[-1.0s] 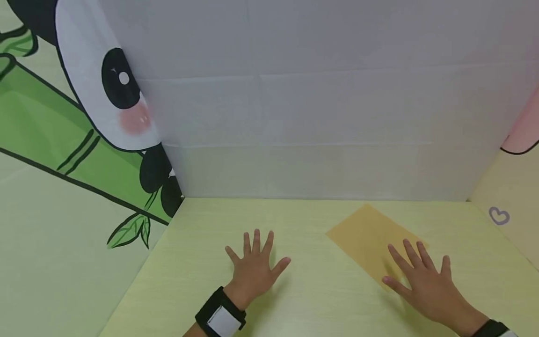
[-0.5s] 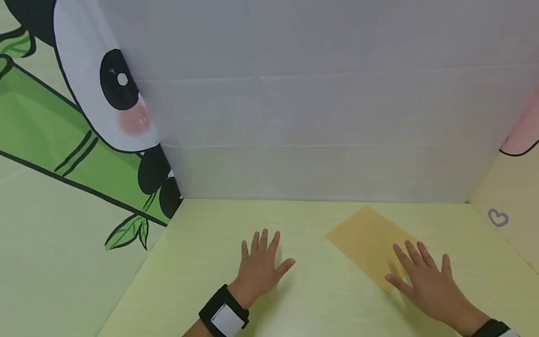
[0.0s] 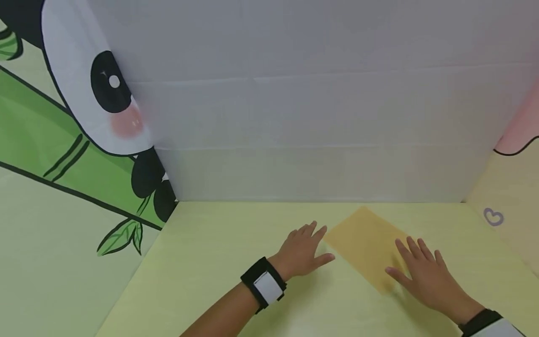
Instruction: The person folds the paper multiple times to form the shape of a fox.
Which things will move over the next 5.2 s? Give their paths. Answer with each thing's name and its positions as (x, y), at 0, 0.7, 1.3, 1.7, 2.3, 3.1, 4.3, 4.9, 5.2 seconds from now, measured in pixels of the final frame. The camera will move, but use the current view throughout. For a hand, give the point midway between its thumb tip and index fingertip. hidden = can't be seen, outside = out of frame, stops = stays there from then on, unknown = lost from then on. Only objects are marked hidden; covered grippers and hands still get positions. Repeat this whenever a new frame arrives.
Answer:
yellow-orange square paper: (372, 247) (372, 247) (375, 247) (369, 249) (345, 255) (332, 279) (326, 283) stops
left hand: (320, 240) (362, 235) (358, 242) (352, 243) (330, 251) (313, 273) (310, 279) (309, 285) (309, 296)

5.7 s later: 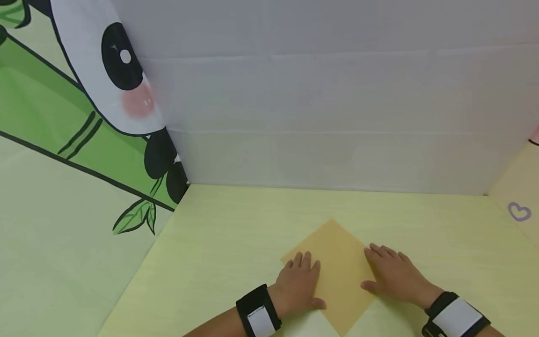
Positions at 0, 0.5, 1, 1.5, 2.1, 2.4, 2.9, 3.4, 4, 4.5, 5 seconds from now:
yellow-orange square paper: (338, 271) (338, 268) (339, 269) (339, 268) (339, 268) (340, 267) (341, 272) (339, 278) (341, 284) (339, 290) (338, 294)
right hand: (353, 266) (353, 247) (353, 246) (336, 236) (330, 238) (339, 231) (349, 246) (348, 260) (354, 281) (353, 295) (352, 302)

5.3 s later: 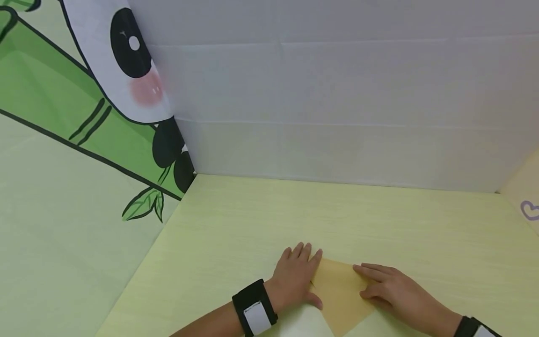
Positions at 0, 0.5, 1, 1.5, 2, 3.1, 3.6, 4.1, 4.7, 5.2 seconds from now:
yellow-orange square paper: (341, 288) (340, 291) (341, 291) (342, 291) (342, 290) (348, 280) (342, 290) stops
left hand: (313, 278) (316, 283) (317, 289) (312, 292) (313, 291) (318, 286) (311, 292) stops
right hand: (356, 299) (356, 305) (357, 306) (356, 305) (354, 306) (359, 296) (348, 273) (342, 265) (335, 264) (344, 264)

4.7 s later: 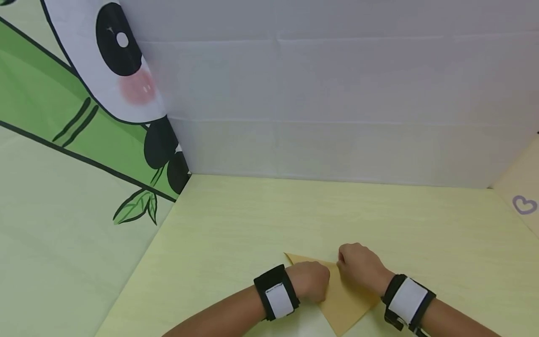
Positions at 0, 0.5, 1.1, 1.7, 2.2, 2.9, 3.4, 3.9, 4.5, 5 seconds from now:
right hand: (333, 264) (342, 264) (361, 272) (386, 277) (403, 275) (397, 271) (353, 301) (352, 308) stops

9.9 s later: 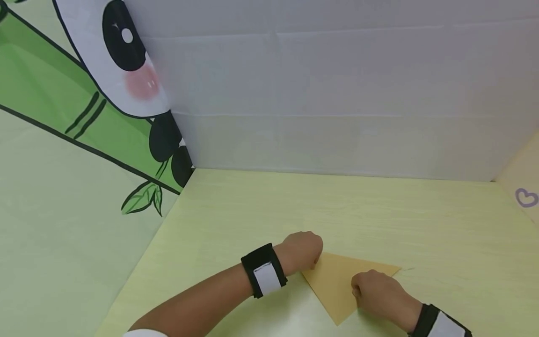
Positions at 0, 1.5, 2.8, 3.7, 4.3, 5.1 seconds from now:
yellow-orange square paper: (340, 279) (340, 279) (343, 265) (353, 220) (351, 219) (341, 217)
left hand: (301, 259) (320, 288) (330, 240) (340, 212) (338, 209) (321, 209)
right hand: (349, 293) (336, 274) (347, 246) (353, 213) (350, 210) (411, 211)

